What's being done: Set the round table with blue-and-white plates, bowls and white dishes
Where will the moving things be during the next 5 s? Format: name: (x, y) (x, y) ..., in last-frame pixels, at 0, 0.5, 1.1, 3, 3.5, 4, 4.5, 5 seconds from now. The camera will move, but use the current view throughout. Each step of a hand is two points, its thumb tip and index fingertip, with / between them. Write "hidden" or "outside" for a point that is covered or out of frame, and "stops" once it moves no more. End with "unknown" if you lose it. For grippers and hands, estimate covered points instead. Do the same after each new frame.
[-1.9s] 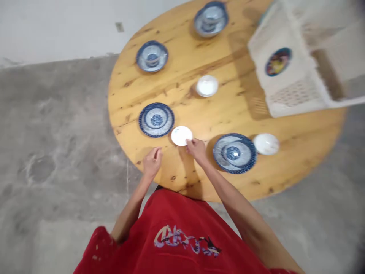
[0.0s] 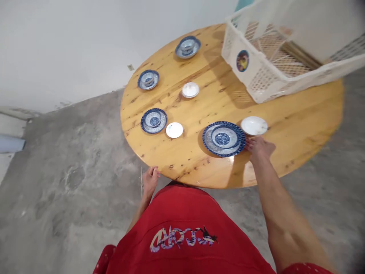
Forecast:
small white dish: (190, 89) (190, 89) (190, 89) (190, 89) (189, 91) (191, 92) (145, 98) (149, 99)
left hand: (155, 170)/(158, 169) (150, 185)/(154, 185) (144, 180)/(149, 180) (110, 130)/(113, 134) (112, 127)/(115, 130) (115, 112)/(117, 114) (119, 100)/(122, 102) (121, 99)/(123, 102)
right hand: (253, 138)/(251, 138) (219, 172)/(219, 171) (193, 183)/(195, 183) unknown

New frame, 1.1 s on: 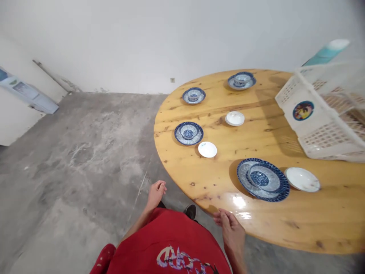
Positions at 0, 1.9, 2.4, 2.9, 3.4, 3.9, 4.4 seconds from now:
small white dish: (235, 118) (235, 118) (236, 117) (239, 119) (188, 109) (190, 111) (190, 111)
left hand: (163, 184)/(166, 186) (144, 124)/(144, 128) (146, 121)/(146, 126) (152, 110)/(152, 112) (159, 101)/(161, 103) stops

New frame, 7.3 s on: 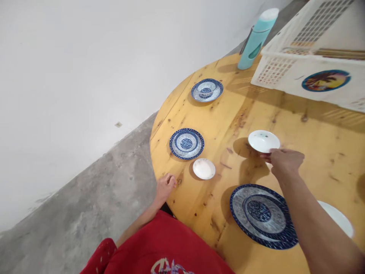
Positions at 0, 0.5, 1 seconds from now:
small white dish: (263, 141) (203, 117) (185, 104)
left hand: (173, 178)/(175, 182) (157, 146)/(159, 149) (163, 127)/(166, 128)
right hand: (267, 153)/(267, 152) (216, 130)/(214, 128) (196, 117)/(196, 114)

